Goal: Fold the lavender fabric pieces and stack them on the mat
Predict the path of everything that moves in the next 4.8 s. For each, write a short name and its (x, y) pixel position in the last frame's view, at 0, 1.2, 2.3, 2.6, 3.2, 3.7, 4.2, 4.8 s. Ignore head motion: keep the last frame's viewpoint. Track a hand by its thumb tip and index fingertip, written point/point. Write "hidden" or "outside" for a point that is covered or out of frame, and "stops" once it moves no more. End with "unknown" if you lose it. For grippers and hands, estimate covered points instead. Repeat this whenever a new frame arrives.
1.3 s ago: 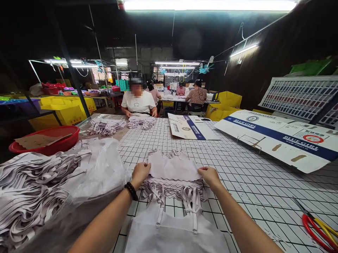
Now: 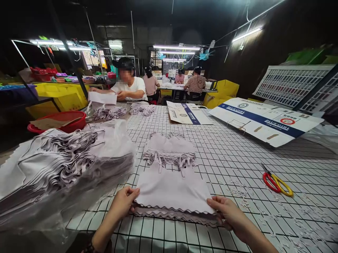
lavender scalloped camisole top: (172, 191) (174, 198) (174, 198) (174, 198) hidden hidden hidden hidden
lavender scalloped camisole top: (170, 145) (170, 145) (172, 141) (176, 158) (174, 193) (173, 198) stops
left hand: (141, 189)/(135, 196) (149, 148)/(148, 147) (152, 137)/(149, 140) (149, 152)/(144, 156) (142, 196)/(134, 202) (141, 188)/(135, 188) (151, 146)/(148, 146) (153, 146)/(152, 147)
right hand: (206, 199)/(214, 205) (195, 151)/(197, 153) (194, 143)/(196, 143) (205, 156)/(208, 158) (210, 201)/(217, 205) (211, 192)/(215, 197) (192, 150)/(194, 152) (192, 150)/(193, 149)

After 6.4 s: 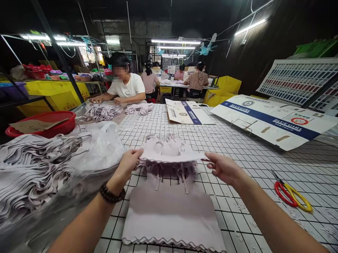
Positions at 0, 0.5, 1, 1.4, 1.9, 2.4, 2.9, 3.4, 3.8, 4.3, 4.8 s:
lavender scalloped camisole top: (172, 154) (173, 202) (171, 208) (171, 214) (171, 214) (171, 214) (171, 214) (171, 214) hidden hidden hidden
lavender scalloped camisole top: hidden (168, 150) (168, 150) (168, 150) (168, 150) (170, 149) (171, 151) (173, 192) (173, 207) (171, 213) (171, 208)
left hand: (145, 149)/(140, 154) (134, 209)/(128, 217) (131, 218)/(124, 229) (139, 184)/(135, 183) (147, 150)/(145, 149) (149, 150)/(146, 150) (151, 151)/(148, 153) (140, 190)/(131, 194) (134, 210)/(128, 214) (131, 216)/(123, 217) (145, 150)/(145, 152)
right hand: (205, 155)/(205, 157) (214, 222)/(220, 229) (212, 229)/(221, 243) (208, 183)/(211, 189) (189, 152)/(193, 151) (189, 149)/(191, 150) (198, 149)/(199, 149) (212, 198)/(216, 204) (216, 221)/(221, 227) (214, 223)/(225, 234) (191, 155)/(195, 158)

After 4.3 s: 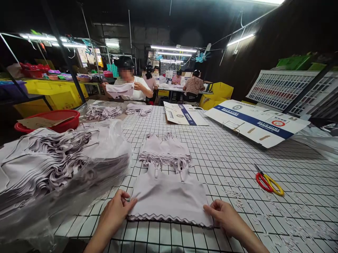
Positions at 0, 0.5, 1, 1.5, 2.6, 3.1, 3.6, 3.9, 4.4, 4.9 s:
lavender scalloped camisole top: (165, 146) (165, 146) (165, 146) (165, 146) (169, 146) (168, 146) (168, 148) (169, 140) (173, 153) (171, 192)
left hand: (135, 198)/(128, 200) (146, 145)/(146, 147) (146, 148)/(145, 148) (145, 147)/(145, 147) (148, 145)/(147, 147) (148, 143)/(147, 146) (148, 147)/(147, 148) (149, 138)/(150, 137) (143, 154)/(143, 150) (134, 194)/(133, 188)
right hand: (205, 203)/(213, 211) (187, 151)/(190, 153) (190, 152)/(193, 152) (190, 150)/(191, 151) (188, 150)/(189, 151) unknown

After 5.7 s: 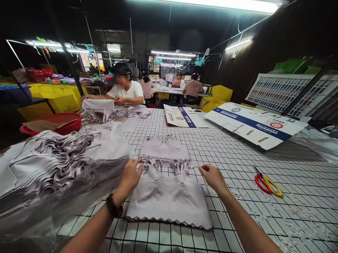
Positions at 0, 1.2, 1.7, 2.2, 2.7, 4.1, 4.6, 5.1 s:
lavender scalloped camisole top: (165, 150) (168, 147) (172, 157) (169, 194) (169, 202) (170, 199) stops
left hand: (141, 165)/(142, 161) (147, 144)/(146, 147) (143, 154)/(142, 157) (139, 192)/(133, 200) (136, 200)/(129, 207) (146, 152)/(142, 149) (146, 152)/(144, 149) (147, 150)/(146, 152)
right hand: (200, 169)/(200, 172) (187, 148)/(189, 150) (200, 158)/(204, 162) (203, 204)/(208, 207) (204, 211)/(212, 219) (186, 156)/(187, 157) (186, 157)/(187, 154) (184, 154)/(185, 153)

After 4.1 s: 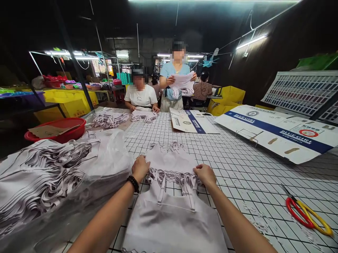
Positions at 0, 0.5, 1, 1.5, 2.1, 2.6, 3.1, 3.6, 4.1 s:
lavender scalloped camisole top: (172, 161) (172, 161) (172, 161) (171, 159) (178, 202) (177, 222) (177, 228) stops
left hand: (148, 162)/(145, 158) (149, 162)/(146, 158) (150, 161)/(149, 162) (149, 155)/(147, 156) (140, 189)/(134, 196) (137, 221)/(129, 229) (133, 227)/(126, 228) (134, 222)/(127, 221) (149, 162)/(147, 159)
right hand: (194, 169)/(196, 169) (194, 169)/(195, 166) (192, 167)/(194, 165) (193, 161)/(196, 163) (218, 203)/(224, 211) (218, 236)/(226, 248) (217, 240)/outside (219, 230)/(231, 244) (193, 168)/(196, 169)

